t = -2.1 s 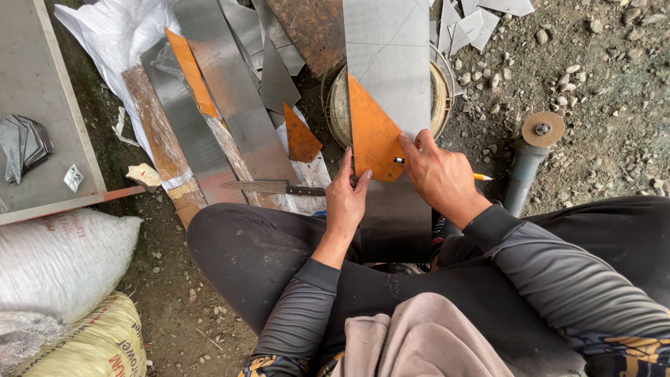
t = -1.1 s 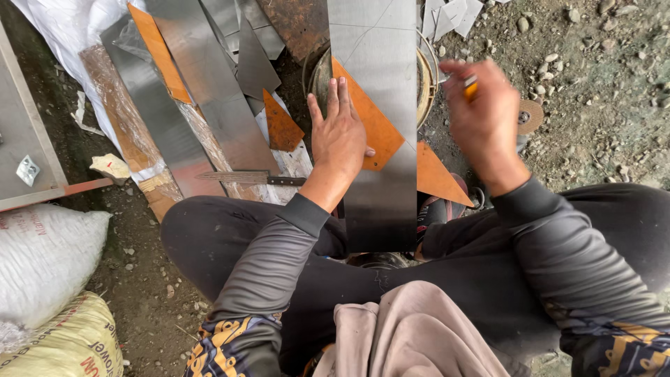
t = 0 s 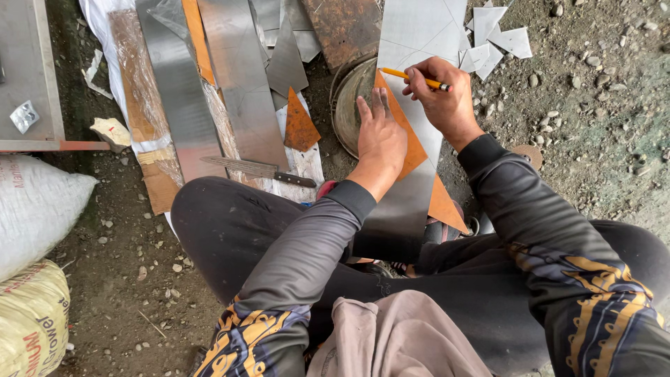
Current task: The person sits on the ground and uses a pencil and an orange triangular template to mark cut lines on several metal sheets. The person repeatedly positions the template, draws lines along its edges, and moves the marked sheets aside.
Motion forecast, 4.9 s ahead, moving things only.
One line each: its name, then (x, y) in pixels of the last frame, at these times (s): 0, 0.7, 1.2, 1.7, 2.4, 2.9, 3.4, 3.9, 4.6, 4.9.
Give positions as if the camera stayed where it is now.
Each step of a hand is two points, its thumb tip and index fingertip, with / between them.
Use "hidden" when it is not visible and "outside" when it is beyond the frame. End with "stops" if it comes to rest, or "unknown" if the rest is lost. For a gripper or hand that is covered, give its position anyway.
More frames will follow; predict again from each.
orange triangular template: (405, 136) (407, 135) (412, 129) (413, 126) (410, 113) (406, 113) (407, 115) (415, 122) (399, 112) (383, 104)
yellow pencil: (415, 79) (415, 81) (462, 131) (452, 190) (433, 193) (412, 217) (410, 217) (384, 232) (455, 228) (470, 193)
pencil-marked metal sheet: (417, 65) (417, 65) (417, 65) (417, 65) (417, 65) (417, 65) (417, 65) (417, 65) (428, 102) (421, 90)
left hand: (393, 143)/(383, 130) (393, 137)/(385, 119) (394, 132)/(385, 118) (402, 128)/(393, 102) (410, 127)/(398, 98) (411, 128)/(400, 102) (409, 121)/(399, 97) (407, 123)/(400, 97) (391, 126)/(365, 101) (371, 122)/(369, 124)
right hand: (411, 71)/(410, 76) (410, 74)/(410, 80) (466, 122)/(461, 125) (445, 186)/(451, 184) (424, 190)/(433, 188) (403, 211)/(409, 208) (400, 211)/(406, 208) (373, 222)/(375, 211) (441, 201)/(440, 197) (459, 188)/(462, 180)

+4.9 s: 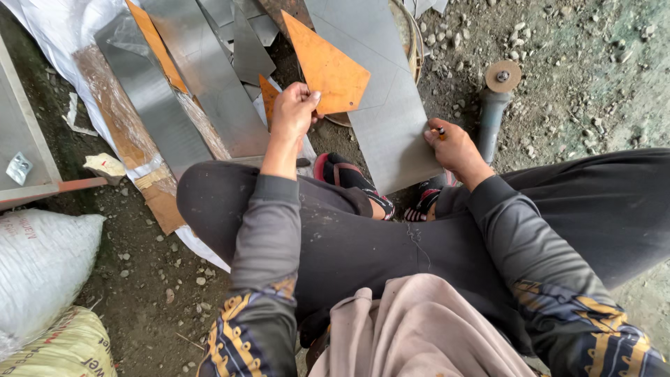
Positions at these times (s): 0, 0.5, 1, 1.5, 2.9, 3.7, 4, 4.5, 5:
orange triangular template: (328, 71) (399, 135) (400, 124) stops
yellow pencil: (440, 134) (441, 153) (430, 126) (432, 126) (426, 129) (426, 136) stops
pencil-marked metal sheet: (366, 50) (353, 56) (355, 66) (352, 64) (356, 65) (353, 57) (354, 66) (354, 62) (353, 55)
left hand: (322, 93)/(322, 95) (383, 153)/(374, 154) (388, 145)/(372, 142) (385, 162)/(378, 105) (381, 158)/(381, 105) (374, 158)/(380, 107) stops
right hand: (427, 133)/(429, 125) (422, 123)/(418, 127) (422, 119)/(426, 119) (421, 125)/(424, 125) (416, 133)/(420, 134) stops

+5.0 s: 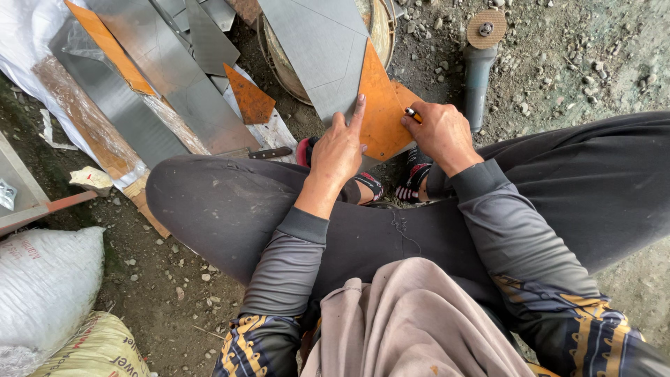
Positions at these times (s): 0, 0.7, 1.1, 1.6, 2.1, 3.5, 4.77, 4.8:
yellow pencil: (416, 116) (414, 116) (414, 119) (412, 118) (413, 117) (439, 136) (419, 111) (419, 112)
pencil-marked metal sheet: (320, 42) (320, 41) (321, 47) (322, 51) (320, 47) (320, 20) (320, 32) (319, 33)

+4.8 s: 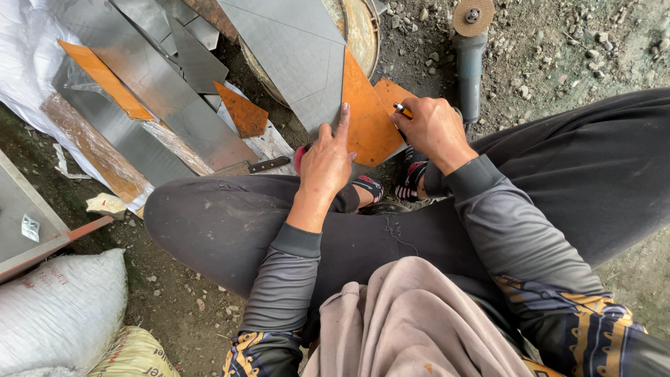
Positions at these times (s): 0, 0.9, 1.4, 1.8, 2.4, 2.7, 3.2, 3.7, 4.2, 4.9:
orange triangular template: (366, 115) (366, 115) (367, 115) (366, 114) (371, 110) (367, 100) (368, 97) (371, 95) (373, 95) (375, 90)
yellow pencil: (406, 112) (399, 118) (400, 117) (400, 116) (402, 114) (399, 100) (416, 83) (421, 136) (414, 149) (424, 144)
pencil-marked metal sheet: (293, 47) (294, 52) (294, 49) (287, 43) (292, 42) (290, 42) (297, 67) stops
left hand: (352, 158)/(343, 105) (352, 157)/(342, 104) (353, 154)/(344, 102) (360, 152)/(344, 102) (359, 137)/(355, 135) (353, 118)/(349, 118) (353, 117)/(351, 120) (354, 117)/(353, 113) (354, 119)/(353, 114) (357, 111)/(356, 100)
right hand: (394, 117)/(405, 115) (385, 128)/(398, 121) (387, 126)/(398, 118) (387, 126)/(400, 120) (387, 125)/(403, 119) (383, 110)/(397, 104) (402, 89)/(403, 86) (431, 129)/(416, 132) (418, 143)/(410, 145) (427, 144)/(427, 137)

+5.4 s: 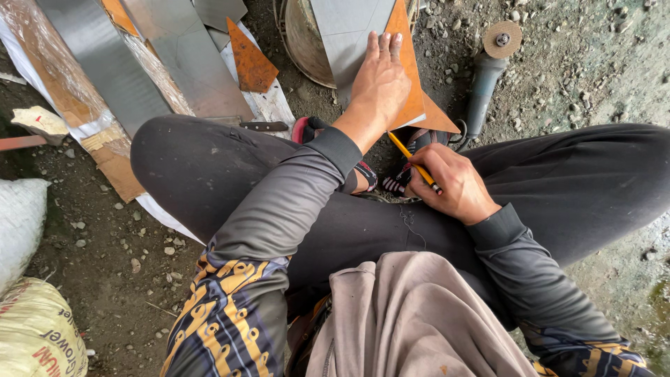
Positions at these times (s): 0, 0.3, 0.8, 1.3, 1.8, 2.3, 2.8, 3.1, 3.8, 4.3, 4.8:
orange triangular template: (407, 73) (409, 74) (413, 71) (390, 67) (376, 97) (380, 105) (378, 101) (373, 92) (376, 74) (399, 102) (416, 90)
yellow pencil: (414, 161) (410, 162) (382, 174) (485, 105) (347, 53) (338, 73) (335, 69) (352, 29) outside (430, 28) (447, 54)
pencil-marked metal sheet: (352, 25) (352, 25) (352, 25) (352, 25) (352, 25) (352, 25) (352, 25) (352, 25) (352, 25) (352, 25) outside
left hand: (389, 84)/(391, 63) (394, 83)/(393, 62) (396, 81)/(394, 65) (413, 95)/(405, 70) (407, 95)/(407, 74) (408, 107)/(411, 91) (405, 108)/(407, 90) (392, 100)/(391, 68) (393, 101)/(386, 72) (378, 127)/(379, 116) (342, 57)/(339, 89)
right hand: (413, 174)/(416, 163) (408, 176)/(412, 165) (369, 162)/(376, 150) (490, 117)/(488, 106) (344, 61)/(347, 52) (335, 77)/(342, 72) (333, 71)/(340, 69) (347, 28)/(356, 24) outside (412, 36)/(443, 38) (429, 64)/(444, 74)

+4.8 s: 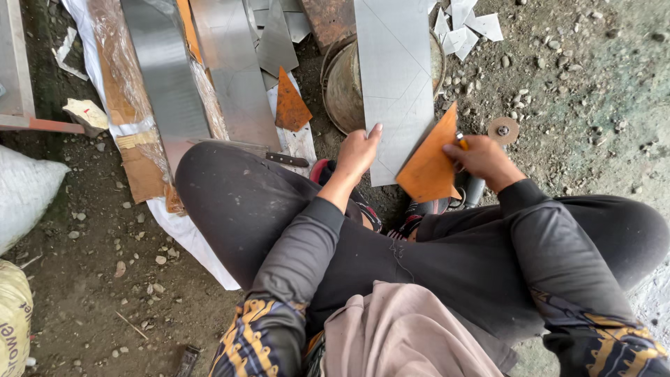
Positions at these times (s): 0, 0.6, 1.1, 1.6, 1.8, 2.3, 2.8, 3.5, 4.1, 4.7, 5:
orange triangular template: (432, 165) (541, 126) (520, 126) (525, 123) (531, 122) (536, 137) (555, 134) (551, 104) (544, 101) (394, 100) (336, 126)
yellow pencil: (462, 143) (565, 165) (543, 165) (551, 162) (550, 175) (567, 175) (575, 169) (560, 127) (552, 124) (433, 89) (367, 113)
pencil-marked metal sheet: (396, 58) (401, 55) (387, 47) (297, 40) (186, 61) (203, 65) (232, 52) (251, 57) (227, 83) stops
black-handled knife: (262, 154) (262, 154) (262, 154) (262, 154) (262, 154) (262, 154) (262, 154) (262, 154) (262, 154) (231, 177) (215, 196)
left hand: (379, 126)/(368, 150) (383, 124)/(377, 141) (384, 110)/(387, 108) (277, 60)/(288, 58) (125, 18)/outside (207, 78)/(209, 96) (258, 100)/(260, 105) (260, 101)/(261, 114) (257, 121)/(245, 121) (297, 164)/(308, 176) (282, 179)/(291, 183)
right hand: (447, 147)/(456, 158) (579, 127)/(568, 132) (557, 125)/(548, 130) (568, 124)/(561, 126) (579, 125)/(564, 136) (581, 138)/(571, 144) (575, 134)/(569, 143) (543, 120)/(538, 125) (537, 117)/(531, 129) (417, 92)/(420, 93) (353, 120)/(361, 111)

